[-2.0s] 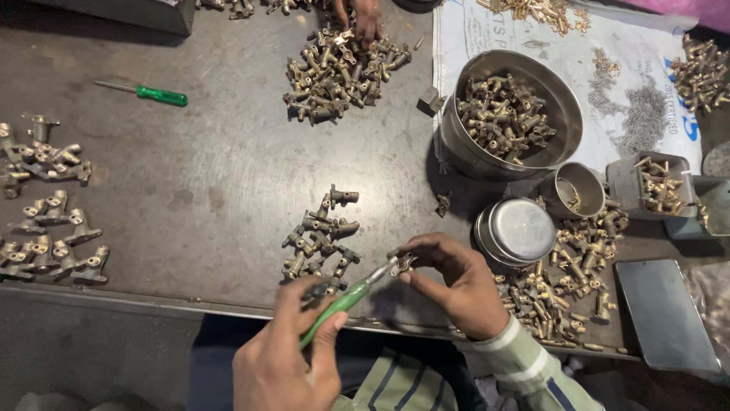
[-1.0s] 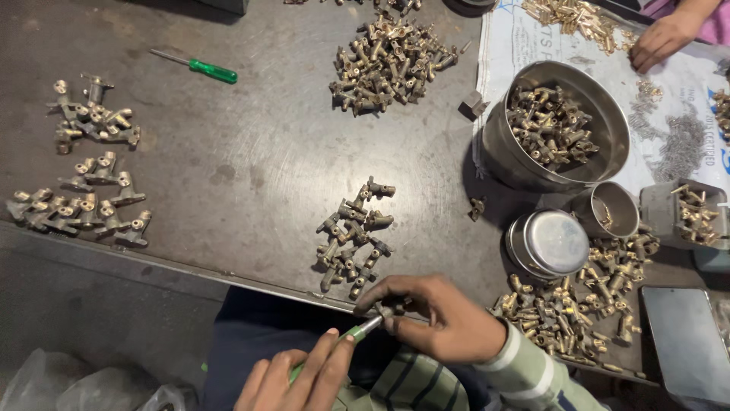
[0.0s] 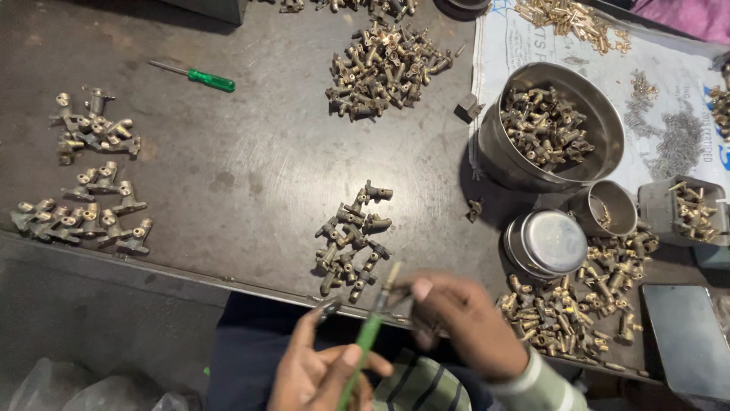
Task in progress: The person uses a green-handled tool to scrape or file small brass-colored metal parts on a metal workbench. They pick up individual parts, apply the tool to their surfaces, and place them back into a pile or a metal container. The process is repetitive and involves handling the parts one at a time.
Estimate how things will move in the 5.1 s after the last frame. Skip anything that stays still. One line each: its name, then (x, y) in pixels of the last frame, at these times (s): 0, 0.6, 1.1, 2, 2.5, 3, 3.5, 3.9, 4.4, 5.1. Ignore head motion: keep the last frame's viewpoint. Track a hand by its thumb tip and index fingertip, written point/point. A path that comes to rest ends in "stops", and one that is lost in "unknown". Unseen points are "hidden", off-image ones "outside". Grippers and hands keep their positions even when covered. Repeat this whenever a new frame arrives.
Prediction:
green-handled tool with metal shaft: (367, 337) (466, 364) (466, 364) (390, 316) (387, 327) (382, 314) (391, 322) (386, 328) (390, 330) (396, 343)
brass valve body: (433, 329) hidden hidden (477, 264) (468, 280) (448, 275) (446, 279) (447, 275) (476, 289) (484, 269)
left hand: (355, 340)/(329, 299) (368, 338)/(399, 288) (353, 341)/(395, 288) (367, 327)/(349, 301) (356, 329)/(348, 296) (363, 340)/(347, 303) (377, 341)/(359, 308) (380, 333)/(367, 297) (383, 329)/(366, 292) (373, 339)/(374, 302)
right hand: (418, 286)/(390, 282) (449, 343)/(428, 319) (453, 341)/(429, 316) (503, 254)/(477, 246) (486, 280)/(459, 255) (475, 272)/(457, 261) (471, 273)/(455, 261) (484, 259)/(470, 255) (507, 276)/(492, 267) (506, 264)/(491, 248)

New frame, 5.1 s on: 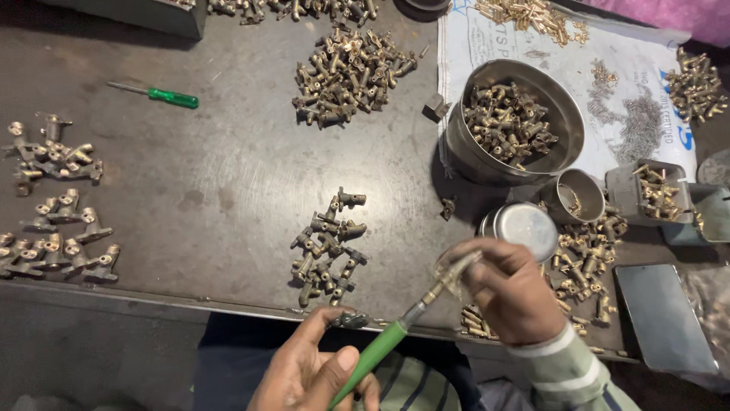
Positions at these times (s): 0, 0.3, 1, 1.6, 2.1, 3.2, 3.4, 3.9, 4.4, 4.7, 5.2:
green-handled tool with metal shaft: (376, 352) (375, 332) (359, 336) (339, 326) (302, 334) (316, 382) (308, 374) (368, 332) (456, 352) (459, 361) (466, 358)
brass valve body: (459, 271) (432, 286) (417, 295) hidden hidden hidden hidden hidden hidden hidden hidden
brass valve body: (351, 200) (351, 200) (351, 200) (351, 200) (354, 200) (363, 324) (346, 325) hidden hidden hidden hidden
left hand: (352, 351)/(354, 312) (368, 348)/(358, 337) (337, 352)/(333, 325) (336, 332)/(304, 296) (300, 337)/(265, 311) (308, 379)/(285, 350) (301, 379)/(278, 346) (357, 337)/(319, 301) (373, 363)/(358, 297) (375, 349)/(396, 295) (354, 341)/(404, 292)
right hand: (479, 264)/(464, 249) (445, 285)/(433, 270) (430, 285)/(418, 276) (630, 108)/(609, 103) (357, 206)/(358, 192) (398, 303)/(388, 268) (400, 272)/(388, 261) (423, 289)/(397, 289) (447, 323)/(423, 301) (447, 333)/(419, 310) (457, 326)/(424, 313)

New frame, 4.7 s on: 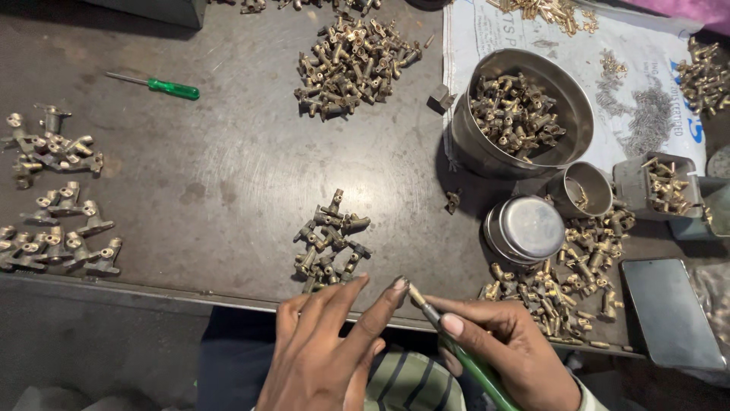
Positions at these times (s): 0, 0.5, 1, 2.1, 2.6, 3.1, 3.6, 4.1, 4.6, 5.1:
green-handled tool with metal shaft: (462, 352) (468, 349) (455, 329) (358, 319) (355, 313) (371, 325) (368, 322) (363, 308) (357, 324) (360, 319)
brass valve body: hidden hidden hidden (434, 269) (424, 266) (431, 269) (464, 239) (421, 267) (493, 224) (443, 265)
left hand: (376, 340)/(398, 286) (356, 332)/(407, 282) (399, 344)/(358, 265) (338, 324)/(326, 294) (341, 339)/(324, 303) (369, 328)/(352, 294) (354, 329)/(336, 292) (337, 333)/(340, 322) (348, 327)/(326, 298) (355, 331)/(334, 304)
right hand: (449, 324)/(421, 301) (460, 316)/(426, 304) (448, 285)/(419, 277) (457, 252)/(429, 245) (443, 263)/(429, 249) (452, 259)/(439, 253) (478, 234)/(461, 230) (444, 264)/(427, 253) (514, 229)/(500, 209) (458, 265)/(447, 246)

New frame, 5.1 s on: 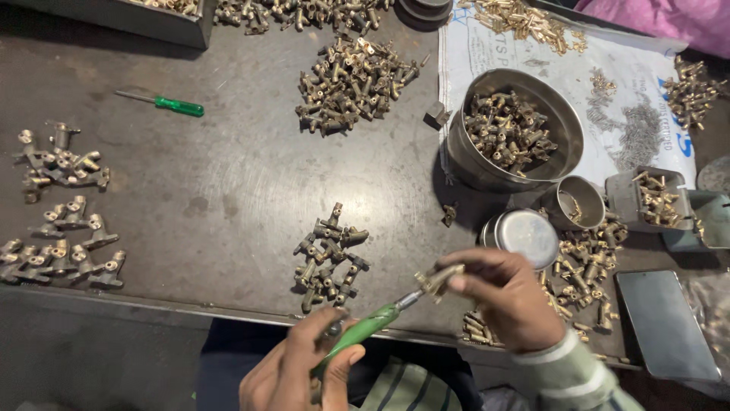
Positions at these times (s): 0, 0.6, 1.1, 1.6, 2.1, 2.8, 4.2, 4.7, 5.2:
green-handled tool with metal shaft: (358, 332) (319, 337) (288, 342) (380, 316) (354, 321) (345, 333) (337, 371) stops
brass valve body: (355, 237) (355, 237) (371, 250) (422, 270) (401, 280) (397, 280) (376, 333) (372, 337) (369, 341)
left hand: (354, 344)/(333, 318) (312, 344)/(281, 320) (278, 350)/(249, 332) (353, 338)/(364, 311) (329, 353)/(337, 329) (337, 352)/(323, 325) (323, 370)/(306, 347) unknown
right hand: (454, 278)/(444, 260) (411, 230)/(406, 218) (383, 248)/(381, 241) (427, 289)/(426, 278) (407, 297)/(405, 288) (401, 304)/(403, 291) (507, 147)/(494, 116) (583, 138)/(595, 124) (670, 154)/(662, 154)

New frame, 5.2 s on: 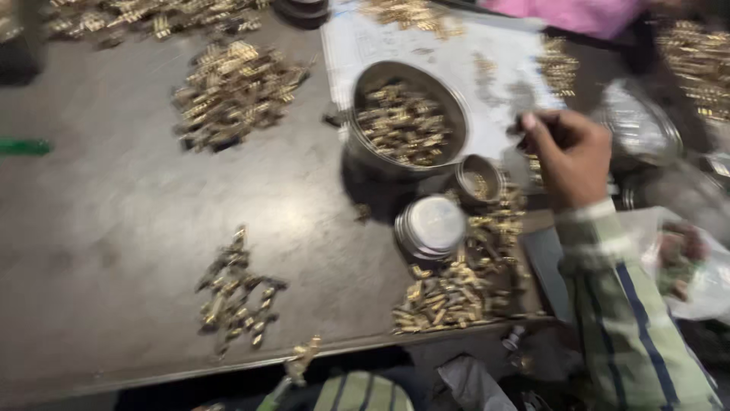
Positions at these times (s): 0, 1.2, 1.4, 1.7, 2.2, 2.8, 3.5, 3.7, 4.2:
green-handled tool with metal shaft: (271, 401) (331, 376) (383, 359) (379, 375) (388, 376) (345, 363) (298, 344) (287, 362) (271, 371)
brass valve body: (302, 360) (385, 340) (409, 334) (406, 352) (415, 351) (366, 322) (344, 289) (348, 294) (342, 307)
left hand: (266, 395)/(249, 377) (301, 380)/(280, 329) (293, 394)/(265, 328) (268, 382)/(289, 322) (264, 390)/(311, 320) (311, 391)/(260, 316) (269, 367)/(265, 345) (258, 377)/(238, 345) (249, 379)/(229, 354)
right hand: (531, 123)/(526, 124) (340, 336)/(318, 330) (364, 337)/(347, 315) (363, 358)/(346, 336) (372, 353)/(350, 332) (330, 319)/(311, 294) (361, 266)/(331, 257) (357, 294)/(326, 276) (358, 303)/(344, 287)

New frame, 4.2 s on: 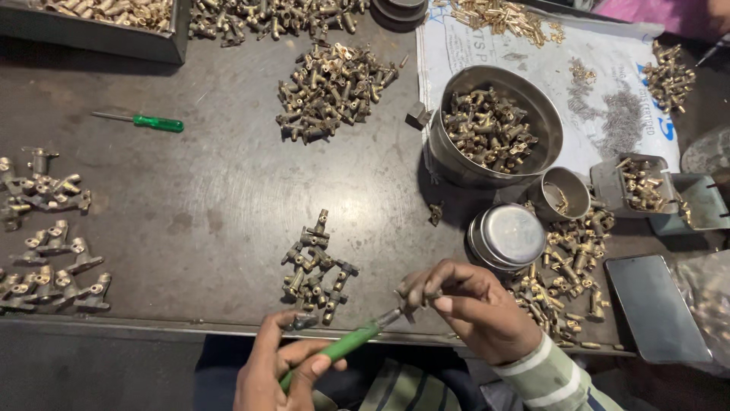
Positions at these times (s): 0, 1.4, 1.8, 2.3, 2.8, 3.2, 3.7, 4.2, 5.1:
green-handled tool with metal shaft: (341, 348) (372, 345) (364, 337) (367, 336) (373, 343) (367, 344) (375, 354) (378, 344) (348, 349)
brass valve body: (420, 300) (433, 292) (421, 283) (417, 285) (424, 288) (426, 288) (479, 231) (431, 292) (421, 303)
left hand: (321, 352)/(306, 325) (356, 356)/(335, 325) (354, 351)/(332, 322) (353, 347)/(336, 317) (357, 345)/(339, 307) (348, 349)/(334, 309) (348, 357)/(350, 323) (370, 353)/(361, 342) (341, 356)/(320, 320)
right hand: (437, 299)/(423, 282) (439, 271)/(429, 270) (445, 264)/(426, 259) (441, 275)/(427, 266) (448, 287)/(432, 279) (436, 283)/(423, 270) (501, 240)/(481, 230) (447, 288)/(432, 273) (436, 306)/(426, 289)

